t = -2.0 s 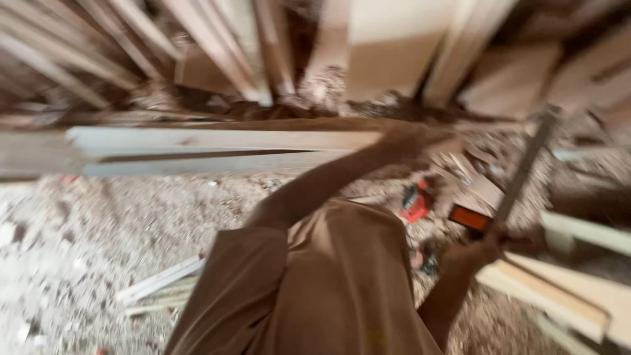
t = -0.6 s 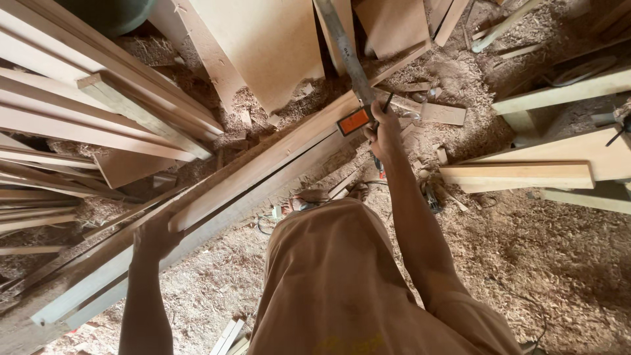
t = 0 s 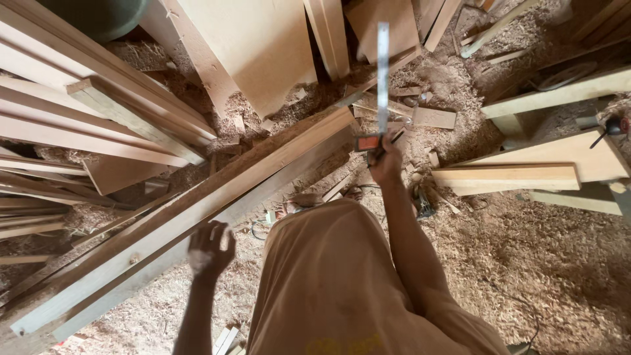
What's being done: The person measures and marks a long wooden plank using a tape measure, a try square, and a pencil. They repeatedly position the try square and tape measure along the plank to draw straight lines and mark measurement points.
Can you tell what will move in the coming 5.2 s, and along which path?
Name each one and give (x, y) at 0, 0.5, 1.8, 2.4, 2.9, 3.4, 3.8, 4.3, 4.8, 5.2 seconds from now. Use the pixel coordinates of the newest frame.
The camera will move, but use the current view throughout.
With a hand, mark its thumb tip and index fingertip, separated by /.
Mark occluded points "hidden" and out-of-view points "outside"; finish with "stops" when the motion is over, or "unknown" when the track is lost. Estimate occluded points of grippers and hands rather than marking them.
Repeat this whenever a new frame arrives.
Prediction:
try square with orange handle: (383, 106) (382, 118) (315, 93) (315, 86) (314, 84) (314, 86) (309, 86) (311, 84) (337, 148) (221, 231)
black pencil: (395, 137) (397, 153) (352, 127) (346, 121) (347, 118) (347, 121) (345, 119) (345, 120) (328, 147) (312, 172)
long greyish wooden plank: (237, 211) (229, 219) (199, 196) (200, 189) (199, 188) (198, 192) (196, 193) (199, 192) (185, 230) (185, 230)
left hand: (226, 228)/(219, 219) (222, 237)/(205, 226) (307, 168)/(298, 122) (321, 151)/(322, 120) (320, 151)/(321, 120) (318, 150)/(322, 120) (318, 149)/(320, 119) (317, 148)/(320, 117) (268, 198)/(275, 187) (181, 244)/(185, 249)
right hand: (389, 134)/(382, 137) (389, 148)/(383, 150) (341, 122)/(337, 128) (335, 117)/(331, 125) (336, 114)/(329, 122) (333, 116)/(328, 120) (331, 116)/(327, 123) (332, 117)/(328, 124) (302, 179)/(297, 177) (292, 177)/(290, 181)

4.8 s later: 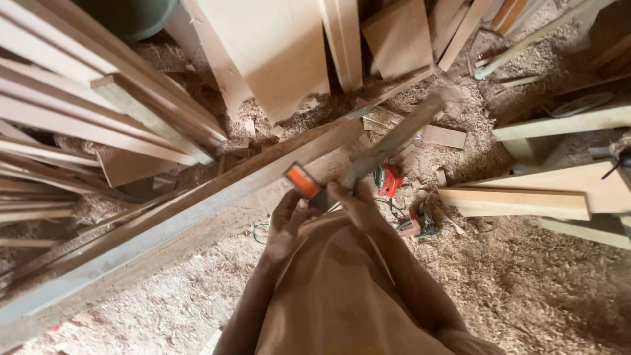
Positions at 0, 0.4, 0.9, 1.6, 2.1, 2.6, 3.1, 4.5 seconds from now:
try square with orange handle: (370, 161) (249, 232) (258, 214) (265, 207) (265, 206) (261, 207) (251, 212) (247, 224)
black pencil: (359, 159) (343, 182) (354, 166) (354, 156) (347, 155) (300, 159) (250, 193) (272, 217)
left hand: (299, 204)/(305, 194) (209, 241)/(212, 246) (223, 229)/(208, 211) (234, 226)/(204, 209) (236, 225)/(205, 213) (234, 224)/(204, 210) (237, 223)/(210, 210) (217, 245)/(197, 225)
right hand: (333, 189)/(327, 186) (322, 186)/(320, 190) (324, 166)/(327, 158) (327, 160)/(329, 154) (327, 162)/(328, 155) (291, 167)/(290, 172) (236, 206)/(241, 204) (261, 220)/(250, 211)

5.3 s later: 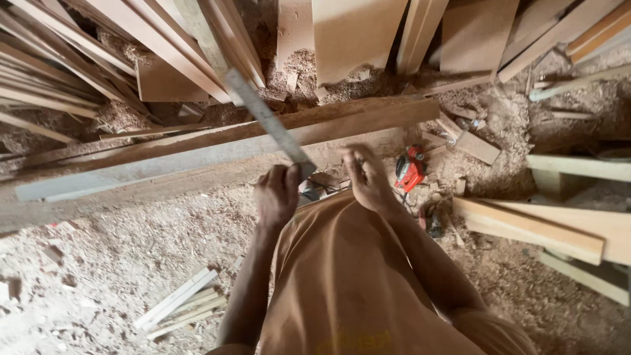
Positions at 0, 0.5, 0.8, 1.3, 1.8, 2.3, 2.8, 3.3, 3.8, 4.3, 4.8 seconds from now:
try square with orange handle: (280, 134) (336, 106) (343, 101) (333, 97) (324, 95) (320, 94) (316, 91) (350, 131) (434, 180) (385, 208) (281, 213)
black pencil: (349, 153) (356, 149) (356, 143) (354, 141) (359, 124) (353, 102) (364, 140) (373, 170) (433, 214) hidden hidden
left hand: (290, 172)/(290, 183) (327, 170)/(326, 129) (316, 165)/(330, 139) (315, 163)/(329, 136) (312, 165)/(328, 138) (310, 166)/(325, 138) (309, 167)/(322, 139) (301, 174)/(302, 167) (345, 216)/(345, 209) (340, 244)/(342, 236) (278, 262)/(280, 250)
right hand: (344, 154)/(340, 152) (340, 147)/(335, 154) (339, 143)/(335, 149) (337, 140)/(333, 149) (351, 120)/(350, 118) (339, 99)/(340, 93) (365, 163)/(358, 167) (356, 170)/(355, 172) (412, 212)/(408, 206) (379, 209)/(375, 214) (302, 203)/(304, 206)

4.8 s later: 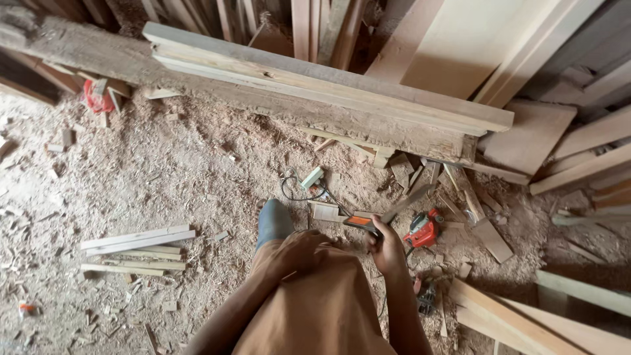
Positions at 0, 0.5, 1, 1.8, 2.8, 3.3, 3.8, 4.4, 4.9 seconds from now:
try square with orange handle: (391, 212) (370, 183) (388, 164) (58, 34) hidden hidden (142, 3) stops
tape measure: hidden hidden hidden hidden hidden outside (576, 320) (430, 202) (349, 146)
left hand: (325, 252)/(330, 242) (290, 165)/(290, 168) (289, 138)/(307, 113) (153, 37)/(167, 33) (353, 194)/(355, 195) (390, 204)/(384, 199) (333, 218)/(330, 213) (382, 177)/(385, 188) (347, 158)/(350, 153)
right hand: (377, 218)/(374, 222) (339, 171)/(339, 169) (318, 144)/(322, 136) (241, 115)/(243, 95) (504, 308)/(500, 303) outside outside (410, 204)/(403, 195) (349, 154)/(347, 164)

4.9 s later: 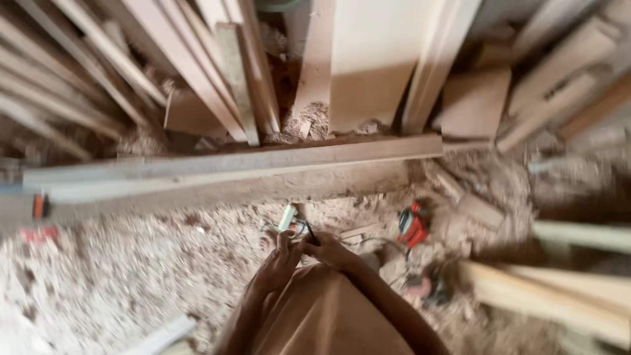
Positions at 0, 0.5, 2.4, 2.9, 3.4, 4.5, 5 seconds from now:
black pencil: (311, 233) (492, 185) hidden hidden hidden (120, 195) (182, 192)
tape measure: (294, 242) (137, 210) (12, 210) (18, 217) (14, 218) (23, 195) (50, 212)
left hand: (298, 250)/(299, 244) (157, 210)/(153, 208) (39, 204)/(41, 203) (39, 208)/(49, 210) (37, 211)/(51, 213) (49, 197)/(54, 201) (77, 206)/(78, 204)
right hand: (299, 244)/(303, 250) (479, 172)/(479, 174) unknown

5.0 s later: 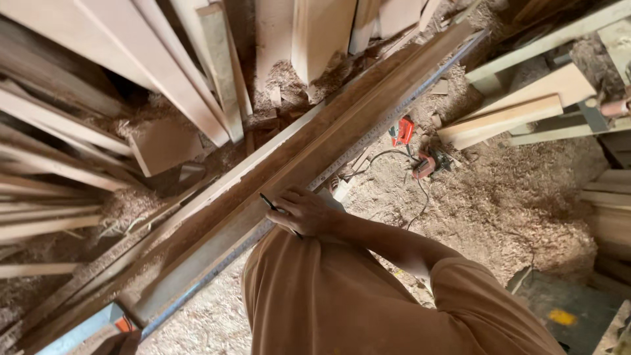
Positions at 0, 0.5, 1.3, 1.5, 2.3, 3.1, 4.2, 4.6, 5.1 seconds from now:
black pencil: (280, 215) (285, 212) (281, 212) (278, 213) (262, 221) (307, 225) (213, 294) (208, 296) (192, 302)
tape measure: (126, 343) (119, 348) outside outside (122, 340) (120, 330) (136, 328) stops
right hand: (276, 222)/(269, 214) (278, 219)/(274, 212) (275, 222)/(269, 214) (272, 220)/(266, 211) (256, 226)/(245, 220) (301, 232)/(291, 222) (195, 300)/(185, 289) (183, 301)/(179, 294) (180, 301)/(169, 297)

